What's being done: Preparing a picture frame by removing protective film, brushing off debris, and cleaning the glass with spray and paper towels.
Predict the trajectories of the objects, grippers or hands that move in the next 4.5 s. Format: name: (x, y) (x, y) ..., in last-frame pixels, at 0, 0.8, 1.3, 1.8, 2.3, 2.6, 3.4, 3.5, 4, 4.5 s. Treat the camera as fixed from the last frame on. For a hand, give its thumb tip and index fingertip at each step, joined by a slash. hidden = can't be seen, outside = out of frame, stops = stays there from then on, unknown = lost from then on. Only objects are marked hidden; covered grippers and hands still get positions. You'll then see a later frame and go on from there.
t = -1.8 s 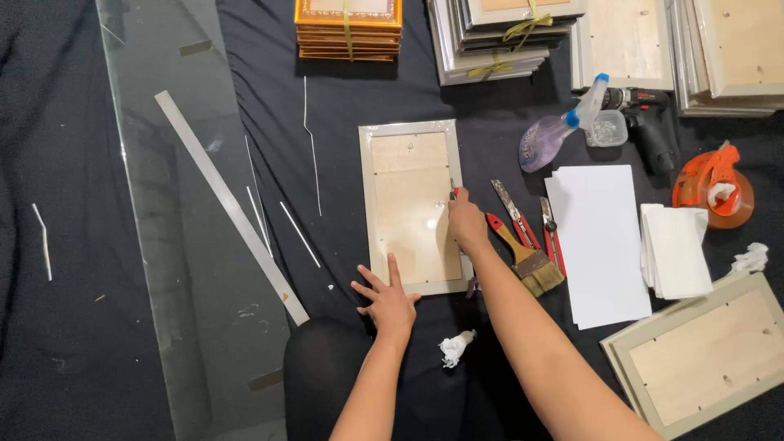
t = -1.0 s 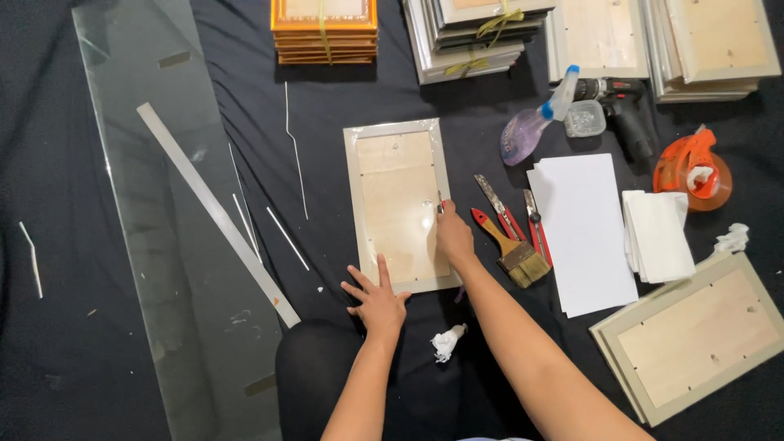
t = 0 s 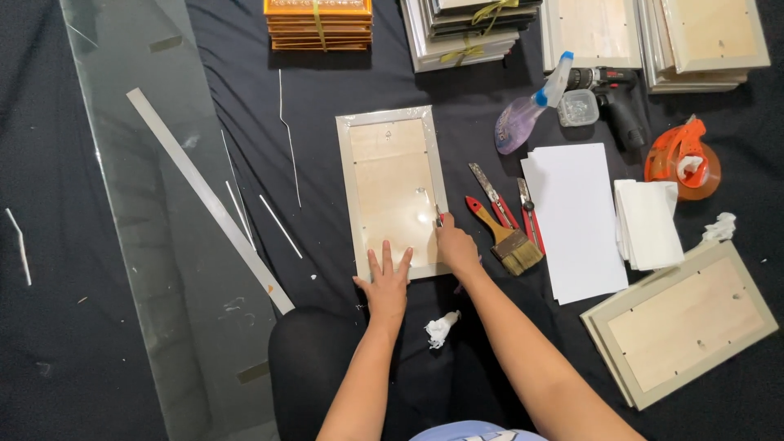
red utility knife with purple cord: (440, 222) (455, 234) (441, 230) (439, 230) (440, 235) (441, 240) (443, 246) (444, 247) (443, 254) (446, 258)
right hand: (442, 228)/(447, 219) (451, 242)/(457, 232) (441, 237)/(447, 226) (441, 237)/(445, 227) (441, 239)/(446, 230) (443, 245)/(448, 234) (445, 252)/(450, 242) (445, 256)/(451, 246) (446, 260)/(451, 251) (448, 265)/(451, 256)

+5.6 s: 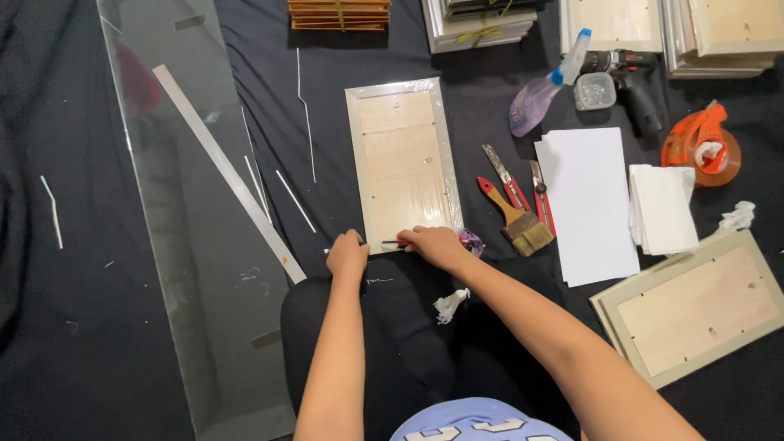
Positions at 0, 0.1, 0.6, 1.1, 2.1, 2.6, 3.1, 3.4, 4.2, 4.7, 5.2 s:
red utility knife with purple cord: (407, 243) (403, 240) (402, 243) (401, 244) (427, 236) (436, 235) (441, 234) (440, 234) (453, 230) (466, 228) (468, 227)
right hand: (407, 248)/(403, 240) (404, 245)/(399, 237) (402, 247)/(397, 238) (400, 249)/(395, 240) (425, 243)/(419, 236) (435, 241)/(428, 233) (441, 241)/(435, 232) (442, 241)/(435, 231) (459, 235)/(448, 228) (466, 235)/(464, 228) (471, 235)/(466, 226)

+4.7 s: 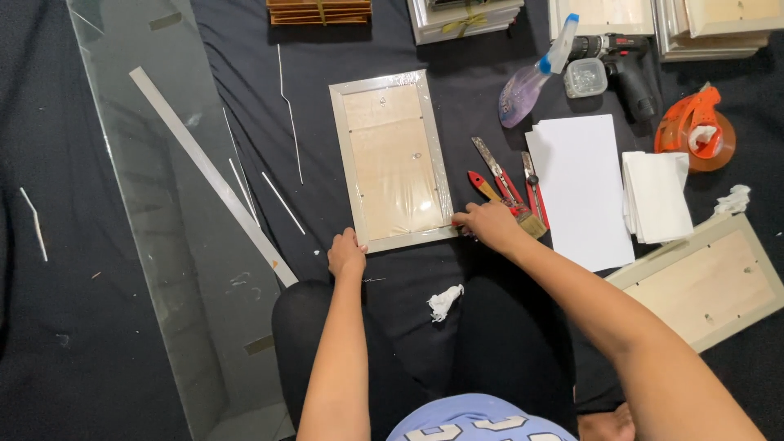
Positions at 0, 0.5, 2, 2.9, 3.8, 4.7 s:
red utility knife with purple cord: (463, 223) (465, 222) (346, 106) (347, 106) (353, 124) (354, 141)
left hand: (364, 245)/(356, 247) (364, 245)/(355, 245) (389, 256)/(346, 216) (378, 230)/(347, 216) stops
right hand: (463, 230)/(461, 223) (468, 230)/(463, 221) (347, 110)/(351, 102) (347, 109)/(354, 99) (354, 127)/(358, 120) (356, 144)/(362, 136)

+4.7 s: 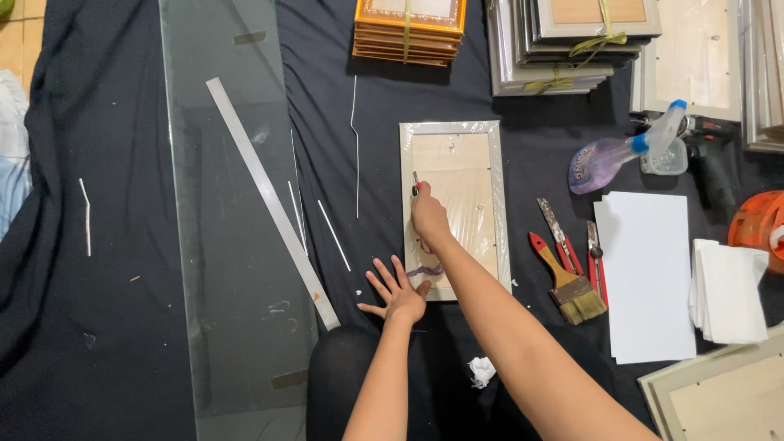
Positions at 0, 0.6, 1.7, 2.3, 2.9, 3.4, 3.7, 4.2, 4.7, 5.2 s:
red utility knife with purple cord: (415, 191) (417, 209) (419, 239) (419, 252) (422, 255) (420, 259) (420, 259) (422, 272) (422, 283) (422, 289)
left hand: (423, 278)/(392, 259) (422, 278)/(393, 257) (419, 280)/(393, 256) (410, 276)/(393, 254) (417, 283)/(392, 254) (401, 306)/(393, 256) (402, 310)/(393, 255) (406, 306)/(394, 254) (410, 287)/(395, 252) (413, 291)/(394, 251)
right hand: (419, 196)/(422, 186) (420, 214)/(424, 204) (419, 254)/(426, 235) (422, 262)/(424, 249) (423, 264)/(427, 251) (422, 269)/(424, 254) (422, 269)/(425, 255) (423, 279)/(427, 266) (425, 291)/(429, 277) (425, 297)/(427, 289)

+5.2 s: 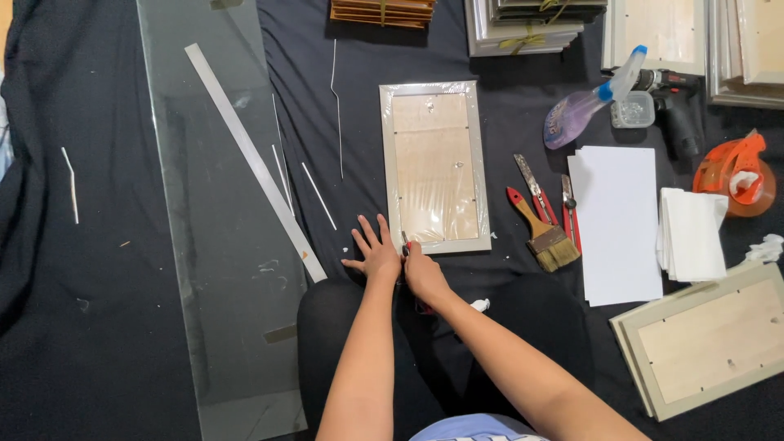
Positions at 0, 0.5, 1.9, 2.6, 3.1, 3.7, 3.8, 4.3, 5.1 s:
plastic-wrapped picture frame: (434, 167) (434, 166) (431, 176) (434, 188) stops
red utility knife with purple cord: (405, 250) (407, 257) (476, 242) (435, 110) (424, 104) stops
left hand: (398, 255)/(378, 216) (398, 253)/(379, 216) (429, 273)/(402, 226) (433, 272)/(410, 228) (432, 274)/(410, 231) (436, 270)/(443, 229) (434, 270)/(445, 234) (437, 277)/(445, 240) (436, 276)/(445, 240)
right hand: (408, 257)/(411, 251) (411, 263)/(413, 255) (476, 246)/(477, 248) (432, 114)/(431, 108) (423, 109)/(422, 101) (429, 113)/(425, 102) (427, 113)/(424, 102) (429, 112)/(422, 99) (430, 104)/(428, 98)

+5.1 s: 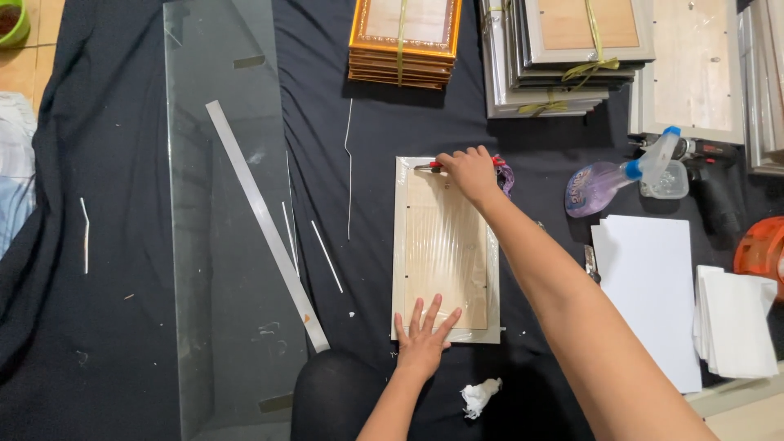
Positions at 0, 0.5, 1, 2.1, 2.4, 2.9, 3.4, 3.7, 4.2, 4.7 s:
red utility knife with purple cord: (443, 165) (448, 164) (458, 163) (477, 163) (482, 163) (480, 164) (492, 161) (498, 162) (506, 164) (499, 245)
right hand: (446, 168)/(444, 162) (448, 164)/(449, 161) (458, 162)/(460, 160) (478, 165)/(476, 158) (484, 166)/(481, 158) (482, 166)/(479, 160) (490, 163)/(491, 158) (500, 162)/(500, 157) (508, 165)/(505, 160) (495, 255)/(502, 243)

